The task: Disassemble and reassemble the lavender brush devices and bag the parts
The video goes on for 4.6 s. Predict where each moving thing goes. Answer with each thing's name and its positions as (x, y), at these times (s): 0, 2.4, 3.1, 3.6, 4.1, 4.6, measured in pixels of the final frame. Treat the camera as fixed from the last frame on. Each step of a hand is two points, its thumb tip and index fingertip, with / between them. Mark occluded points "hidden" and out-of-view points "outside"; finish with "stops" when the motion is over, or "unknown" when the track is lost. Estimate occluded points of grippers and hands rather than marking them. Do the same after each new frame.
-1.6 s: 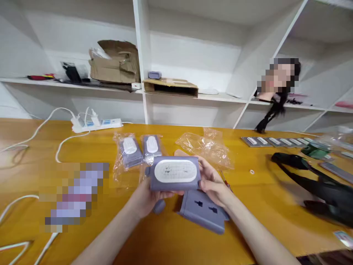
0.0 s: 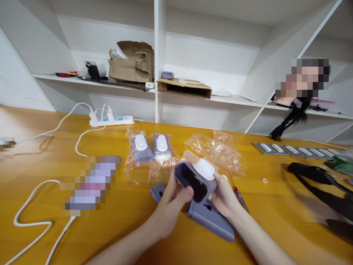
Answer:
lavender device shell with two keyhole slots: (196, 181) (178, 176) (183, 179) (186, 177) (187, 179) (191, 182)
white oval brush head: (205, 169) (185, 169) (190, 171) (192, 171) (192, 176) (196, 183)
left hand: (193, 185)/(189, 163) (167, 169)/(166, 161) (176, 171)/(173, 165) (175, 171)/(176, 164) (177, 173)/(179, 161) (180, 173)/(182, 164)
right hand: (204, 168)/(198, 164) (205, 174)/(198, 163) (211, 176)/(204, 161) (202, 189)/(197, 164) (200, 187)/(197, 166) (197, 192)/(193, 174)

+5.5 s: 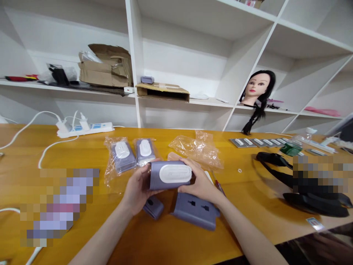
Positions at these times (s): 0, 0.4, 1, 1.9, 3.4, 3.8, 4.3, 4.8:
lavender device shell with two keyhole slots: (171, 176) (170, 174) (170, 168) (171, 176) (162, 171) (152, 161) (159, 167) (151, 160)
white oval brush head: (175, 173) (173, 171) (174, 164) (175, 176) (189, 163) (176, 177) stops
left hand: (152, 165)/(159, 158) (157, 168)/(156, 158) (163, 172)/(151, 152) (158, 167)/(158, 157) (148, 160)/(149, 155) (135, 157)/(137, 156) (144, 160)/(146, 158) (136, 157)/(135, 153)
right hand: (177, 191)/(178, 158) (175, 186)/(175, 161) (176, 178)/(176, 155) (178, 184)/(174, 169) (190, 169)/(191, 165) (180, 183)/(174, 174) (179, 183)/(176, 174) (179, 184)/(176, 164)

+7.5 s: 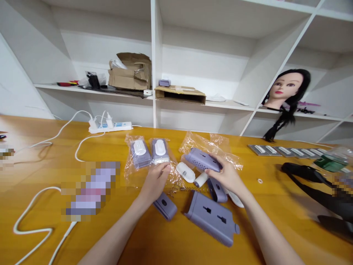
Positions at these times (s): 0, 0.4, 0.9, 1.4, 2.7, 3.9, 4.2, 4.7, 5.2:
lavender device shell with two keyhole slots: (203, 161) (200, 162) (199, 162) (192, 160) (241, 183) (249, 187) stops
lavender brush device with white brush head: (160, 150) (160, 150) (160, 150) (160, 150) (160, 150) (171, 159) (174, 156) (189, 147) (198, 147)
clear plastic bag: (165, 163) (165, 163) (165, 163) (165, 163) (165, 163) (173, 167) (175, 159) (191, 152) (200, 152)
small lavender end cap: (165, 206) (165, 206) (165, 206) (165, 206) (165, 206) (165, 206) (165, 206) (166, 199) (167, 193)
left hand: (169, 166)/(173, 165) (171, 168)/(176, 169) (165, 166)/(167, 161) (157, 174)/(159, 164) (164, 177)/(163, 164) (170, 165)/(176, 158) (183, 180)/(195, 176) (182, 210)/(184, 168) (165, 191)/(164, 181)
right hand: (208, 168)/(208, 153) (203, 171)/(203, 155) (202, 168)/(204, 154) (194, 170)/(190, 153) (228, 167)/(233, 161) (173, 183)/(183, 149) (178, 176)/(180, 149) (190, 162)/(193, 143) (198, 157)/(201, 141)

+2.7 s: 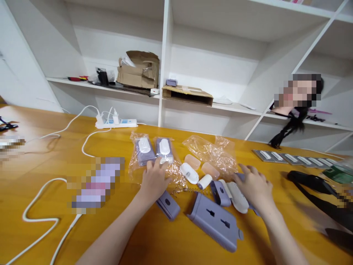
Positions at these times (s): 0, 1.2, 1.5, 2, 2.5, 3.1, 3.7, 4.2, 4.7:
lavender device shell with two keyhole slots: (247, 188) (262, 194) stops
lavender brush device with white brush head: (164, 149) (175, 159) (179, 156) (193, 147) (201, 148) (189, 155) (167, 164) (156, 160) (156, 159)
clear plastic bag: (170, 166) (177, 166) (180, 159) (196, 153) (204, 153) (192, 164) (175, 178) (167, 170) (167, 167)
small lavender end cap: (168, 205) (168, 205) (168, 205) (169, 198) (170, 192) (174, 174) hidden hidden hidden
clear plastic end cap: hidden hidden hidden hidden hidden hidden (174, 176) (165, 170) (171, 171)
left hand: (168, 176)/(167, 163) (176, 165)/(182, 158) (189, 180)/(202, 178) (186, 211)/(190, 168) (169, 191)/(168, 180) (173, 155)/(177, 153) (156, 152)/(165, 149) (143, 151)/(153, 145) (144, 153)/(154, 145)
right hand: (233, 170)/(238, 165) (177, 183)/(188, 150) (182, 177)/(186, 149) (196, 163)/(200, 144) (204, 159)/(208, 143) (193, 176)/(193, 155) (197, 179)/(191, 178) (196, 209)/(184, 203) (191, 186)/(179, 182)

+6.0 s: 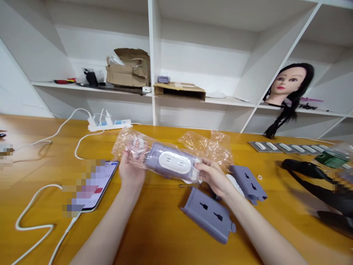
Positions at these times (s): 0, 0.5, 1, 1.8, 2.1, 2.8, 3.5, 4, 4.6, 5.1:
lavender brush device with white brush head: (173, 163) (212, 145) (201, 152) (197, 156) (204, 151) (204, 151) (195, 157) (181, 166) (180, 163) (165, 151)
clear plastic bag: (149, 153) (151, 194) (151, 189) (158, 193) (165, 186) (164, 147) (156, 140) stops
clear plastic end cap: (194, 172) hidden hidden hidden hidden hidden hidden (204, 166) (203, 163) (195, 165)
left hand: (126, 150)/(132, 144) (138, 153)/(136, 150) (147, 153)/(141, 144) (166, 177)/(156, 159) (153, 194)/(170, 172) (163, 149)/(163, 147) (166, 144)/(171, 147) (165, 154)/(166, 158) (164, 151)/(164, 155) (147, 145)/(153, 146)
right hand: (194, 165)/(196, 164) (225, 146)/(222, 145) (217, 151)/(216, 150) (216, 152)/(214, 151) (222, 149)/(220, 147) (222, 149)/(221, 150) (213, 153)/(211, 153) (200, 157)/(198, 156) (200, 153)/(197, 153) (193, 161)/(190, 159)

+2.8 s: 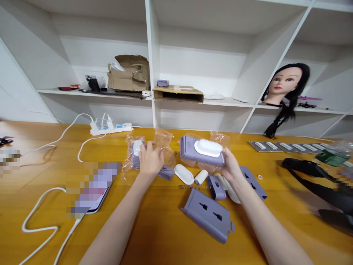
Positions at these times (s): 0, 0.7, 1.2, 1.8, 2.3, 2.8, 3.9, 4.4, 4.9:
lavender brush device with white brush head: (202, 152) (193, 158) (180, 166) (178, 164) (165, 153) (170, 155) (186, 173) (189, 169) (190, 169)
clear plastic bag: (162, 149) (154, 141) stops
clear plastic end cap: hidden hidden (202, 166) (201, 163) (193, 166) (168, 196) (171, 195) stops
left hand: (162, 151)/(162, 149) (165, 146)/(170, 148) (164, 156)/(165, 159) (163, 153)/(163, 156) (147, 147)/(153, 148) (150, 148)/(154, 149) (168, 159)/(169, 165) (173, 166)/(173, 156) (176, 166)/(175, 157)
right hand: (220, 149)/(219, 150) (211, 153)/(210, 154) (198, 157)/(196, 156) (198, 154)/(195, 154) (191, 162)/(189, 160) (171, 210)/(164, 187) (200, 189)/(198, 160) (202, 184)/(201, 158) (202, 181)/(202, 157)

